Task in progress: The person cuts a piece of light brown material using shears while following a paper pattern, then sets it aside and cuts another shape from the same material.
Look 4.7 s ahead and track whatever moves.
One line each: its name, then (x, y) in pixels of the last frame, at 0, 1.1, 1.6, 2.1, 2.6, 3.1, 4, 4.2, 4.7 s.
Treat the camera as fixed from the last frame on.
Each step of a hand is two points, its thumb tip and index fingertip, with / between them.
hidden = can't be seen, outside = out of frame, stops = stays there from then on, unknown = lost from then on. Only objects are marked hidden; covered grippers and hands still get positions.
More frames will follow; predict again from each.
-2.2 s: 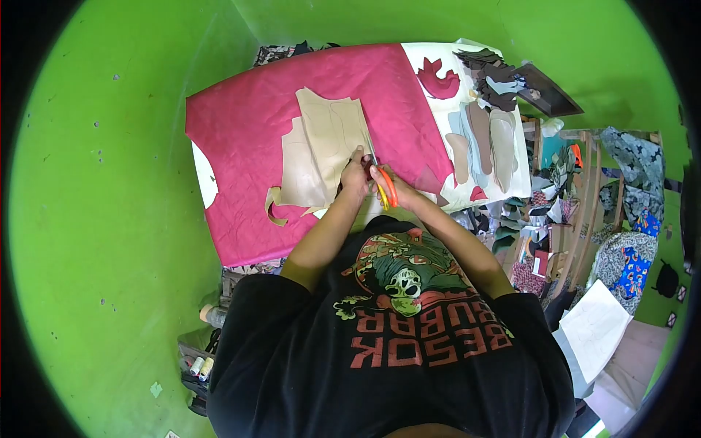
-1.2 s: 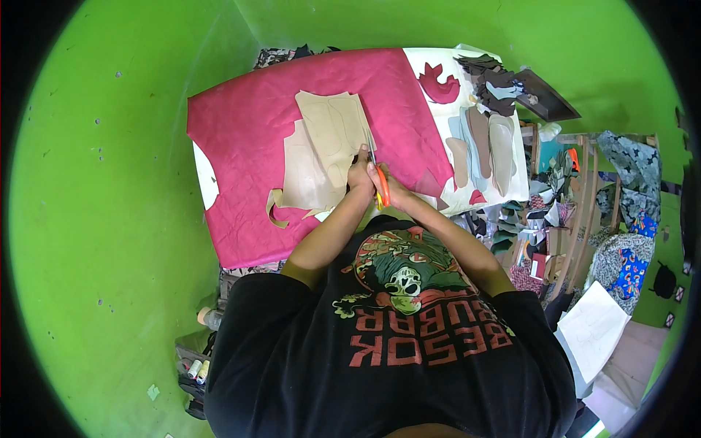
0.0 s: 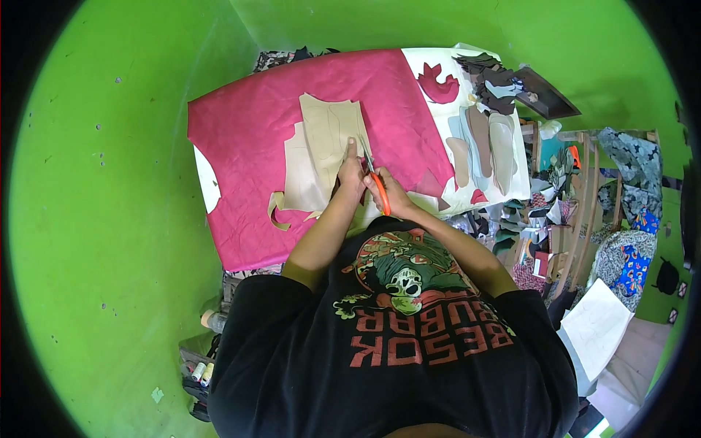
orange and yellow handled shears: (373, 175) (380, 167) (380, 163) (391, 165) (400, 176) (416, 176) (406, 173) stops
light brown leather sheet: (326, 152) (329, 149) (330, 149) (333, 148) (345, 159) (355, 162) stops
left hand: (349, 140)/(361, 151) (358, 138)/(366, 161) (357, 140)/(375, 161) (373, 184)/(374, 194) (363, 122)/(374, 109) (376, 115)/(367, 111) (369, 122)/(369, 111) (369, 131)/(372, 116) (378, 131)/(382, 115)
right hand: (365, 177)/(373, 180) (369, 166)/(375, 167) (371, 161)/(374, 164) (382, 173)/(390, 164) (395, 188)/(395, 177) (412, 189)/(413, 176) (405, 186)/(402, 171) (406, 188)/(403, 179) (404, 194)/(403, 176)

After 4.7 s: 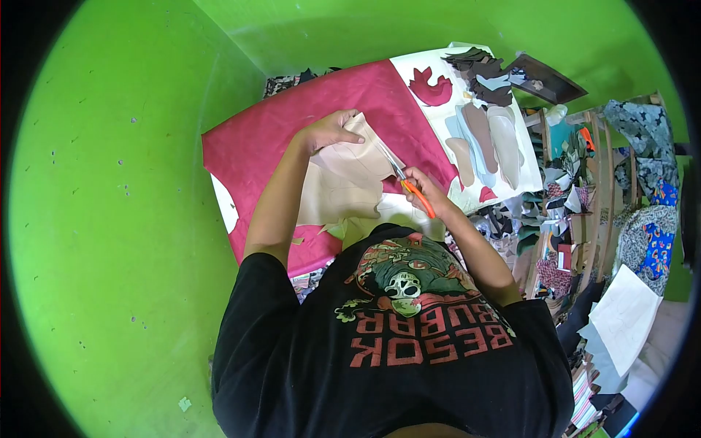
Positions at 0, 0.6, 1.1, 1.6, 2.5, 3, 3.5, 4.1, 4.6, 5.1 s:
orange and yellow handled shears: (404, 181) (402, 181) (398, 181) (411, 184) (415, 194) (420, 196) (416, 197) (403, 186) stops
light brown leather sheet: (344, 176) (344, 177) (342, 177) (344, 176) (345, 159) (345, 157) (349, 156) (346, 158) stops
left hand: (364, 142)/(367, 127) (365, 143)/(370, 128) (365, 147)/(368, 138) (349, 147)/(352, 135) (389, 192)/(380, 162) (393, 189)/(386, 171) (391, 180)/(388, 172) stops
right hand: (401, 198)/(398, 181) (400, 200)/(398, 181) (395, 199)/(397, 178) (409, 194)/(404, 186) (409, 192)/(412, 201) (418, 190)/(414, 204) (415, 190)/(410, 205) (394, 181)/(401, 192) stops

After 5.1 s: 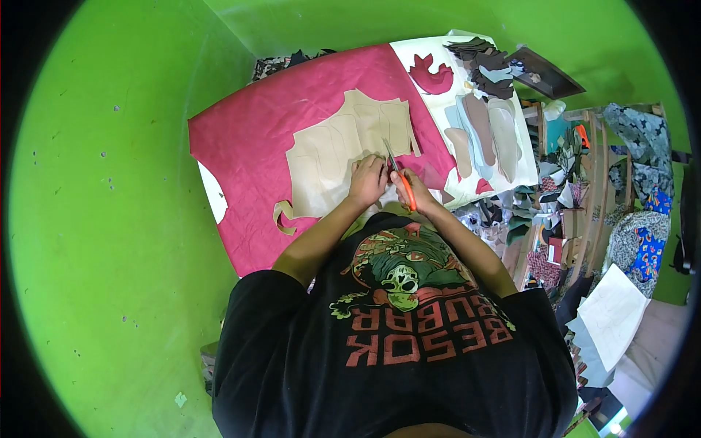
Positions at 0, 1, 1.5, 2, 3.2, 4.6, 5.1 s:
light brown leather sheet: (342, 149) (349, 152) (349, 152) (351, 154) (367, 169) (355, 157) (354, 160)
left hand: (386, 171)/(384, 164) (390, 177)/(388, 170) (390, 179)/(390, 171) (392, 185)/(396, 173) (380, 115)/(380, 101) (361, 133)/(365, 123) (363, 135)/(372, 121)
right hand: (391, 171)/(395, 180) (395, 168)/(395, 179) (392, 167)/(396, 178) (393, 166)/(400, 178) (404, 173)/(411, 181) (401, 176)/(403, 161) (401, 176)/(403, 162)

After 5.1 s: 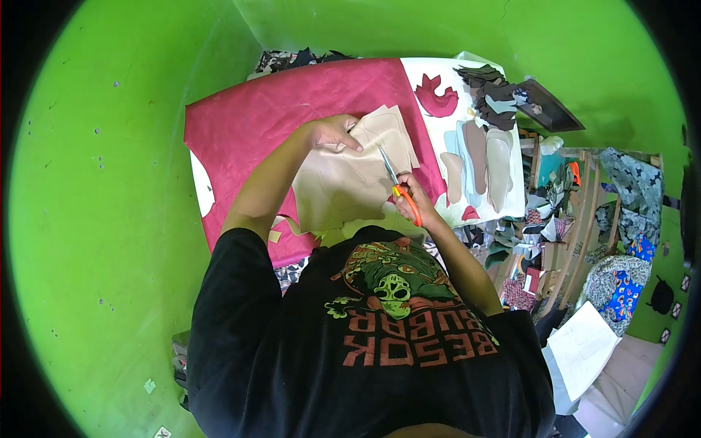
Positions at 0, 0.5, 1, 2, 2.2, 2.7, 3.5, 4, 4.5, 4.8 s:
orange and yellow handled shears: (398, 187) (399, 197) (398, 204) (402, 208) (402, 209) (398, 206) (399, 202) stops
light brown leather sheet: (348, 175) (350, 181) (351, 188) stops
left hand: (361, 152)/(372, 138) (364, 156)/(374, 136) (368, 166)/(378, 144) (379, 162)/(385, 146) (378, 165)/(386, 146) (376, 168)/(384, 148) (379, 165)/(385, 142) (380, 165)/(387, 146) stops
right hand: (393, 198)/(396, 184) (393, 208)/(398, 195) (393, 218)/(400, 203) (406, 223)/(397, 205) (406, 224)/(399, 205) (401, 224)/(395, 205) (395, 213)/(396, 201) (401, 217)/(395, 200) (393, 214)/(398, 204) (394, 209)/(397, 200)

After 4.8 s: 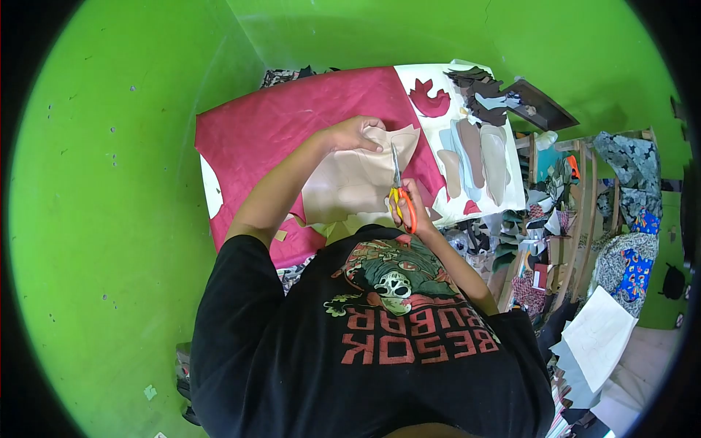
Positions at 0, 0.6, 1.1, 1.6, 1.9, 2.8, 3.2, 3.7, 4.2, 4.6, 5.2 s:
left hand: (382, 151)/(386, 136) (378, 156)/(384, 142) (379, 153)/(382, 135) (379, 153)/(381, 134) (377, 167)/(379, 141) (379, 165)/(380, 137) (382, 156)/(378, 133) stops
right hand: (394, 195)/(396, 188) (389, 196)/(392, 187) (390, 192)/(391, 186) (396, 194)/(390, 184) (392, 195)/(388, 184) (393, 193)/(388, 181) (387, 188)/(395, 177) (386, 191)/(394, 181) (383, 191)/(391, 182) (386, 189)/(389, 180) (380, 192)/(396, 175)

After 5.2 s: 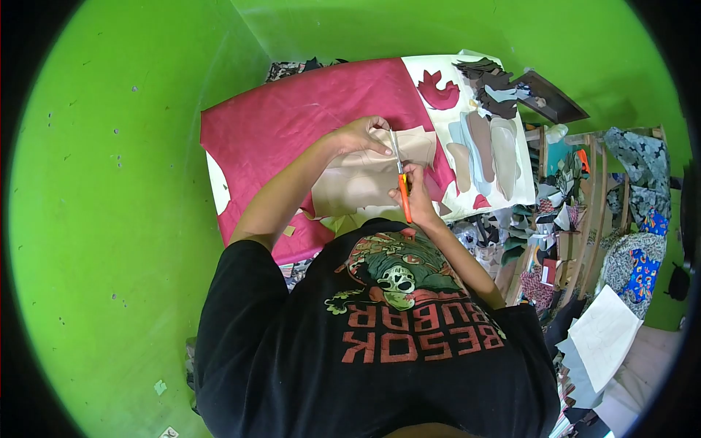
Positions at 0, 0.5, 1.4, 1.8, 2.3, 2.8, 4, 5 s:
left hand: (390, 155)/(389, 130) (390, 154)/(389, 129) (389, 151)/(387, 129) (391, 152)/(389, 131) (391, 156)/(391, 135) (390, 158)/(390, 137) (390, 167)/(394, 151) (377, 158)/(388, 137)
right hand: (388, 188)/(404, 171) (388, 190)/(404, 173) (388, 186)/(402, 172) (390, 183)/(401, 174) (396, 178)/(400, 174) (398, 176)/(399, 175) (405, 169)/(397, 172) (423, 168)/(402, 164)

